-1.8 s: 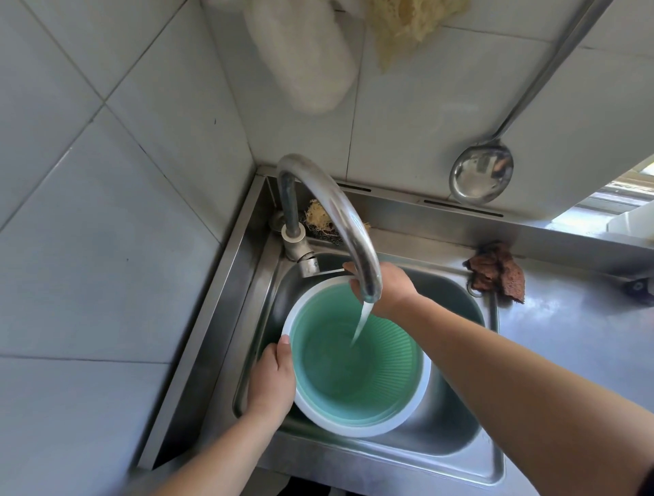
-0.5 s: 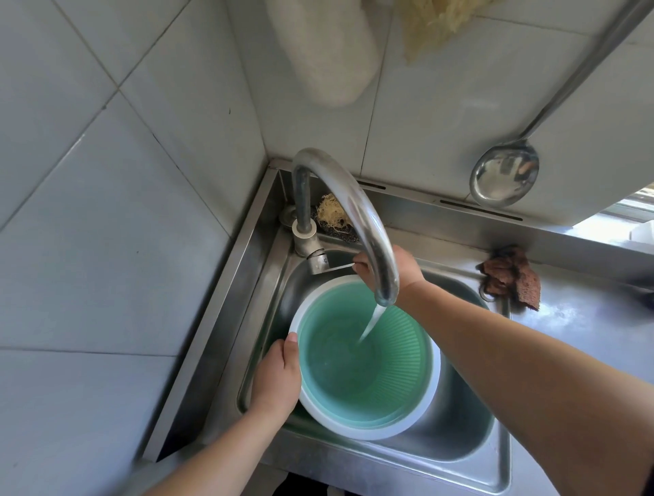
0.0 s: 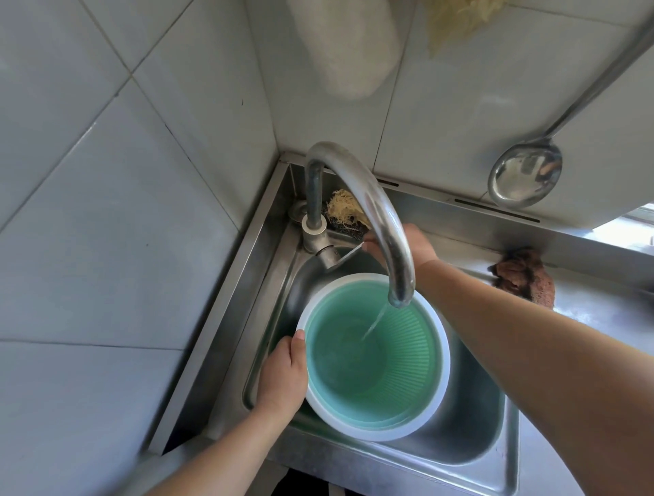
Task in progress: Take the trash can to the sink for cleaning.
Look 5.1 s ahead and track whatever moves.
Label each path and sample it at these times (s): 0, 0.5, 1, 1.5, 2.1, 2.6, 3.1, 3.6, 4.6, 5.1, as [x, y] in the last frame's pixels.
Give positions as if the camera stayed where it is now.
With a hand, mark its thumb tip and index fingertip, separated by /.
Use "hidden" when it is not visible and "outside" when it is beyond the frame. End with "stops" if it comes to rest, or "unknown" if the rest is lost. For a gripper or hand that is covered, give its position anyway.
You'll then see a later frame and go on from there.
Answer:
green ribbed trash can with white rim: [373, 357] [373, 357] [377, 358] [416, 339] [439, 354] [447, 371] [439, 374] [445, 374] [465, 397] [490, 400]
left hand: [298, 330]/[308, 352] [298, 329]/[306, 352] [308, 309]/[315, 321] [340, 274]/[345, 289] [356, 291]/[364, 302] [362, 311]/[375, 329] [352, 318]/[366, 332] [353, 326]/[369, 341] [367, 349]/[383, 364] [382, 333]/[389, 313]

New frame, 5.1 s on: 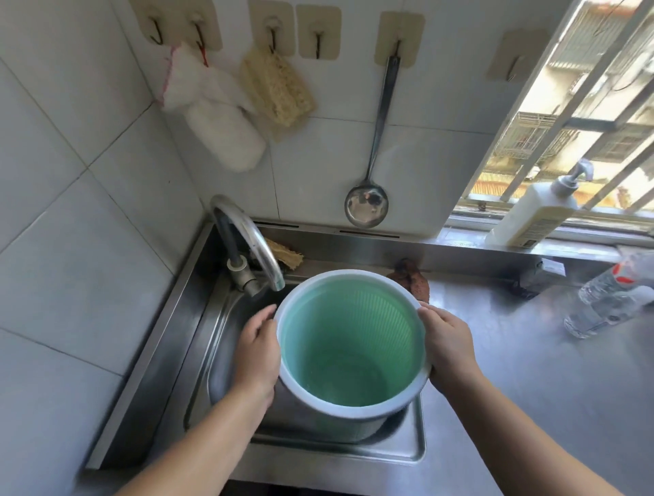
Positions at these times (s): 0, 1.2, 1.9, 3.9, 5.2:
green ribbed trash can with white rim: [353, 348] [398, 383] [399, 393] [407, 344] [318, 345]
left hand: [273, 316]/[279, 303] [324, 366]/[335, 361] [326, 391]/[334, 381] [327, 350]/[330, 346] [261, 318]/[269, 335]
right hand: [417, 315]/[404, 304] [426, 294]/[425, 297] [411, 306]/[407, 305] [391, 238]/[397, 243] [402, 273]/[416, 290]

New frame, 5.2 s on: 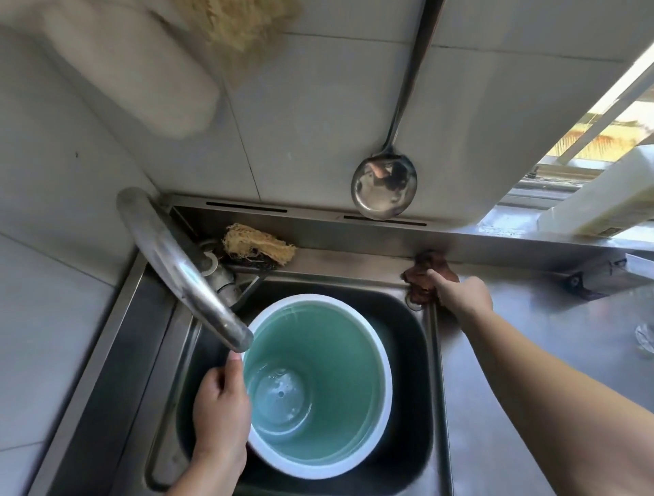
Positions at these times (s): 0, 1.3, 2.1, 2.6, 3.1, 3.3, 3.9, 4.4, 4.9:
green ribbed trash can with white rim: [314, 386] [320, 385] [322, 377] [319, 380] [330, 403] [338, 401] [338, 406] [316, 402] [321, 418]
brown cleaning rag: [427, 279] [340, 351] [307, 316] [285, 405] [326, 436] [357, 389] [345, 386] [262, 436] [302, 352]
left hand: [234, 352]/[247, 372] [241, 347]/[256, 361] [245, 351]/[265, 365] [252, 340]/[266, 361] [278, 345]/[270, 383] [293, 338]/[281, 376] [290, 341]/[280, 381] [251, 342]/[258, 365] [257, 358]/[251, 396]
right hand: [427, 272]/[445, 294] [347, 336]/[332, 341] [291, 297]/[283, 317] [293, 371]/[262, 397] [329, 458]/[329, 456] [368, 419]/[359, 397] [347, 416]/[339, 379] [244, 407]/[239, 421] [316, 345]/[307, 325]

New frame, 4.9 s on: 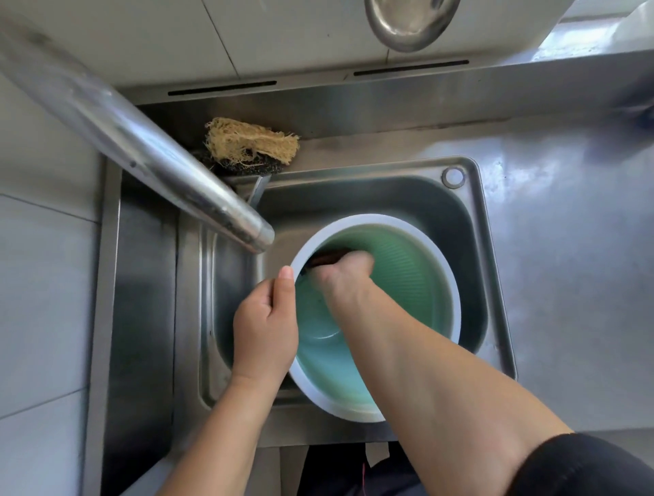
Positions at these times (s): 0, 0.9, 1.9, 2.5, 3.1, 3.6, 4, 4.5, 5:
green ribbed trash can with white rim: [371, 317] [376, 325] [373, 321] [375, 327] [375, 328] [371, 330] [372, 334] [389, 338] [400, 349]
brown cleaning rag: [330, 259] [376, 319] [318, 301] [378, 314] [353, 285] [309, 306] [308, 319] [359, 354] [386, 285]
left hand: [284, 267]/[288, 309] [292, 262]/[292, 301] [281, 277]/[295, 308] [280, 284]/[297, 312] [283, 291]/[302, 309] [277, 298]/[296, 319] [277, 298]/[304, 309] [301, 288]/[304, 328] [337, 284]/[314, 332]
right hand: [345, 248]/[330, 229] [360, 336]/[356, 319] [311, 324]/[306, 318] [366, 327]/[361, 305] [330, 287]/[345, 266] [315, 276]/[303, 280] [313, 290]/[293, 296] [353, 364]/[338, 350] [382, 327]/[368, 298]

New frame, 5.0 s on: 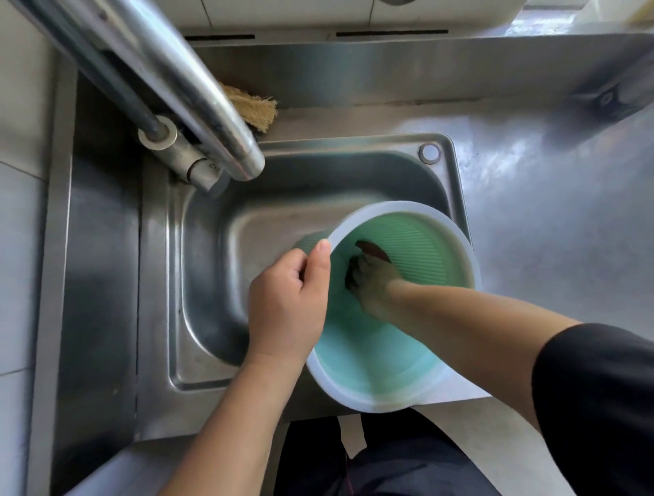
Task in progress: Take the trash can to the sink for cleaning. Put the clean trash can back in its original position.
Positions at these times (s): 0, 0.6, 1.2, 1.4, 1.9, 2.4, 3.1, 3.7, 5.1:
green ribbed trash can with white rim: [386, 306] [384, 300] [397, 299] [398, 298] [394, 294] [383, 296] [431, 302] outside outside
brown cleaning rag: [363, 264] [341, 349] [464, 172] [467, 86] [452, 114] [462, 119] [462, 119] [462, 119] hidden
left hand: [322, 243]/[298, 293] [312, 226]/[301, 278] [320, 225]/[309, 276] [321, 225]/[310, 275] [304, 229]/[303, 282] [298, 233]/[305, 266] [360, 211]/[356, 255] outside outside
right hand: [360, 304]/[346, 277] [359, 357]/[329, 346] [498, 188]/[475, 162] [485, 116]/[474, 84] [439, 153]/[441, 115] [495, 329]/[513, 349] outside outside outside

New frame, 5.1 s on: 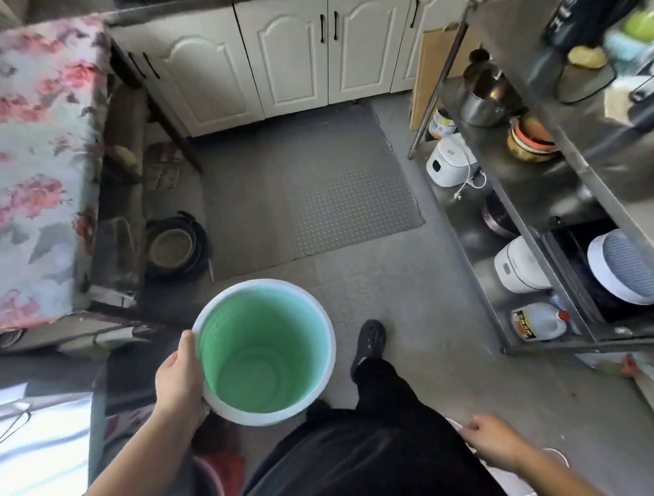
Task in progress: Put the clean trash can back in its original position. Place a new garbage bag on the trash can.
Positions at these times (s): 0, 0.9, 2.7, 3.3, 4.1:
green ribbed trash can with white rim: [263, 352] [306, 121] [377, 103] [372, 119] [373, 120]
left hand: [192, 333]/[208, 354] [258, 113]/[269, 135] [353, 101]/[356, 106] [349, 115]/[352, 122] [351, 127]/[348, 138]
right hand: [467, 435]/[476, 446] [409, 165]/[416, 160] [386, 148]/[386, 155] [384, 143]/[386, 144] [386, 138]/[388, 140]

